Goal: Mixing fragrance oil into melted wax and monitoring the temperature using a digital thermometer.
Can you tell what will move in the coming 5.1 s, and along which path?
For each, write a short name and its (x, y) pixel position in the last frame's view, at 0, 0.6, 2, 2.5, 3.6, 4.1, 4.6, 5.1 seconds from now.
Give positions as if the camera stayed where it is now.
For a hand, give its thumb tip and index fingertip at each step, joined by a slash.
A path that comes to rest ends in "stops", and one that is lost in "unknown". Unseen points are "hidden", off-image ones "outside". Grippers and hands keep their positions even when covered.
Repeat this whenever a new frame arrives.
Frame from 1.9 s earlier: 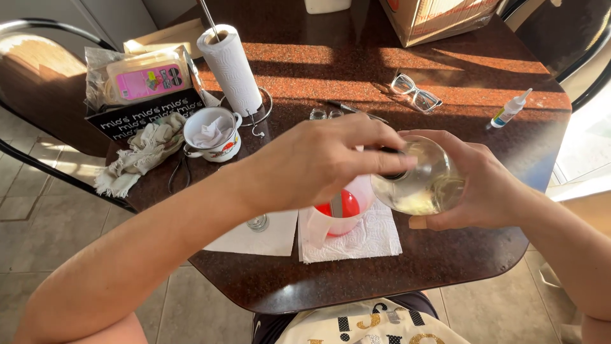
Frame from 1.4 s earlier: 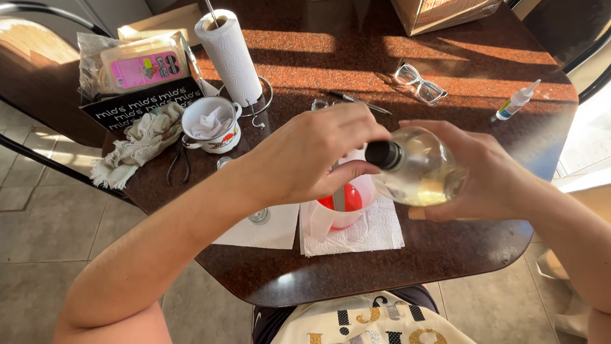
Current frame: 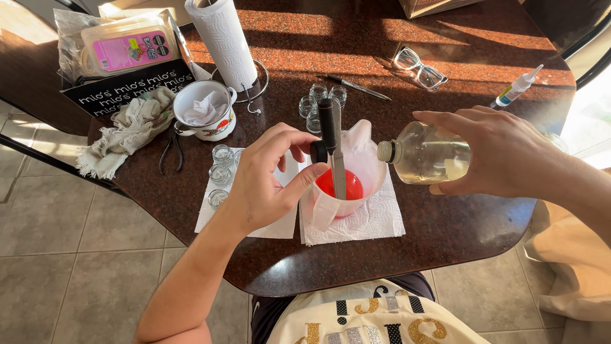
clear fragrance oil bottle: (437, 155) (440, 156) (447, 153) (446, 153) (429, 150) (422, 146) (426, 144) (419, 144)
black bottle cap: (319, 152) (323, 159) (328, 163) (328, 164) (364, 136) (376, 134) (378, 125) (372, 124)
left hand: (325, 167)/(319, 144) (329, 174)/(323, 152) (333, 177)/(327, 156) (332, 177)/(327, 157) (368, 149)/(365, 131) (371, 149)/(392, 116) (376, 140)/(383, 92) (385, 137)/(370, 100)
right hand: (430, 192)/(415, 112) (433, 192)/(413, 116) (440, 188)/(415, 113) (441, 188)/(415, 115) (422, 192)/(407, 102) (415, 191)/(402, 100) (414, 187)/(407, 91) (408, 186)/(414, 88)

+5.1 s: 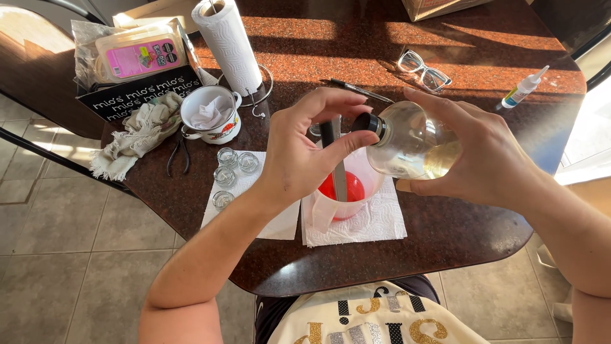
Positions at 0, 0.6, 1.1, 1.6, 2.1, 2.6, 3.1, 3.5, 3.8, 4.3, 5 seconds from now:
clear fragrance oil bottle: (416, 145) (416, 147) (418, 150) (420, 152) (427, 139) (392, 97) (384, 94) (387, 96) (394, 84) stops
black bottle cap: (366, 126) (365, 131) (369, 133) (373, 136) (385, 105) (408, 45) (400, 40) (399, 39) (402, 41) (405, 38) (402, 45)
left hand: (378, 138)/(363, 103) (375, 143)/(372, 94) (372, 151)/(376, 99) (379, 153)/(386, 104) (403, 122)/(395, 93) (427, 63)/(427, 21) (417, 71)/(405, 14) (401, 91)/(383, 9) (403, 86)/(384, 9) (402, 84)/(384, 11) (406, 91)/(379, 1)
right hand: (406, 187)/(410, 90) (403, 187)/(412, 92) (407, 193)/(409, 98) (407, 197)/(406, 102) (403, 180)/(423, 85) (377, 111)/(406, 59) (412, 89)/(418, 38) (410, 44)/(402, 28) (406, 46)/(393, 34) (411, 44)/(397, 36) (417, 43)/(409, 39)

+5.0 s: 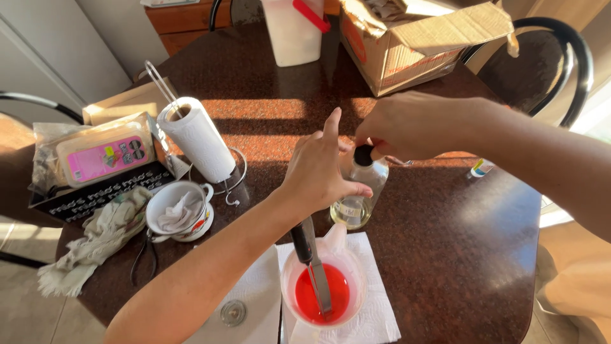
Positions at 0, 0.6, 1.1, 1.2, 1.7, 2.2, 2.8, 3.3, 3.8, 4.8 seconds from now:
clear fragrance oil bottle: (360, 191) (351, 212) stops
plastic measuring jug: (324, 285) (324, 285) (324, 285) (324, 285) (324, 285) (326, 283) (307, 278) (333, 298) (338, 303) (338, 304)
black digital probe thermometer: (302, 243) (302, 243) (295, 239) (295, 240) (320, 258) (313, 265) (328, 312) (337, 301) (344, 312) (352, 308)
metal table knife: (316, 267) (316, 266) (316, 271) (316, 273) (335, 292) (315, 291) (352, 308) (356, 296) (362, 304) hidden
left hand: (373, 198)/(336, 113) (284, 315)/(260, 275) (299, 266)/(285, 244) (303, 266)/(284, 238) (338, 293)/(307, 262) outside outside outside outside outside
right hand: (377, 155)/(369, 149) (306, 257)/(286, 218) (308, 267)/(302, 254) (307, 270)/(308, 261) (313, 279)/(324, 274) (309, 292)/(297, 275) (330, 343)/(310, 316) (337, 338)/(330, 325) outside/(329, 323) (358, 329)/(328, 305)

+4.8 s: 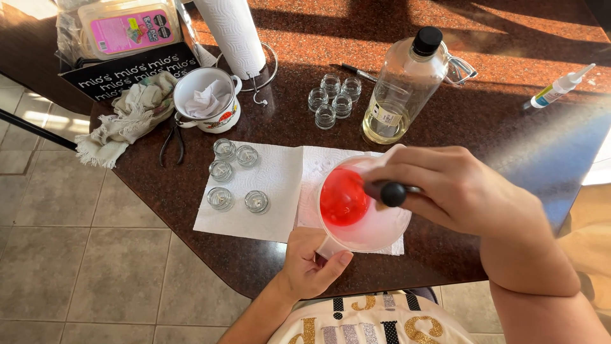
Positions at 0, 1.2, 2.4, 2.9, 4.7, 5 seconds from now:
plastic measuring jug: (362, 202) (330, 184) (325, 183) (321, 181) (333, 191) (336, 195)
black digital probe thermometer: (386, 192) (354, 211) (363, 152) (352, 148) (376, 204) (371, 212)
metal table knife: hidden (378, 220) (346, 175) (338, 179) (400, 214) (403, 206)
left hand: (349, 252)/(330, 267) (356, 243)/(324, 260) (343, 238)/(320, 257) (339, 233)/(319, 251) (356, 235)/(344, 239) (340, 201)/(332, 178)
right hand: (399, 197)/(368, 177) (347, 225)/(338, 194) (357, 165)/(353, 147) (349, 170)/(342, 155) (379, 218)/(363, 187) (375, 224)/(358, 195)

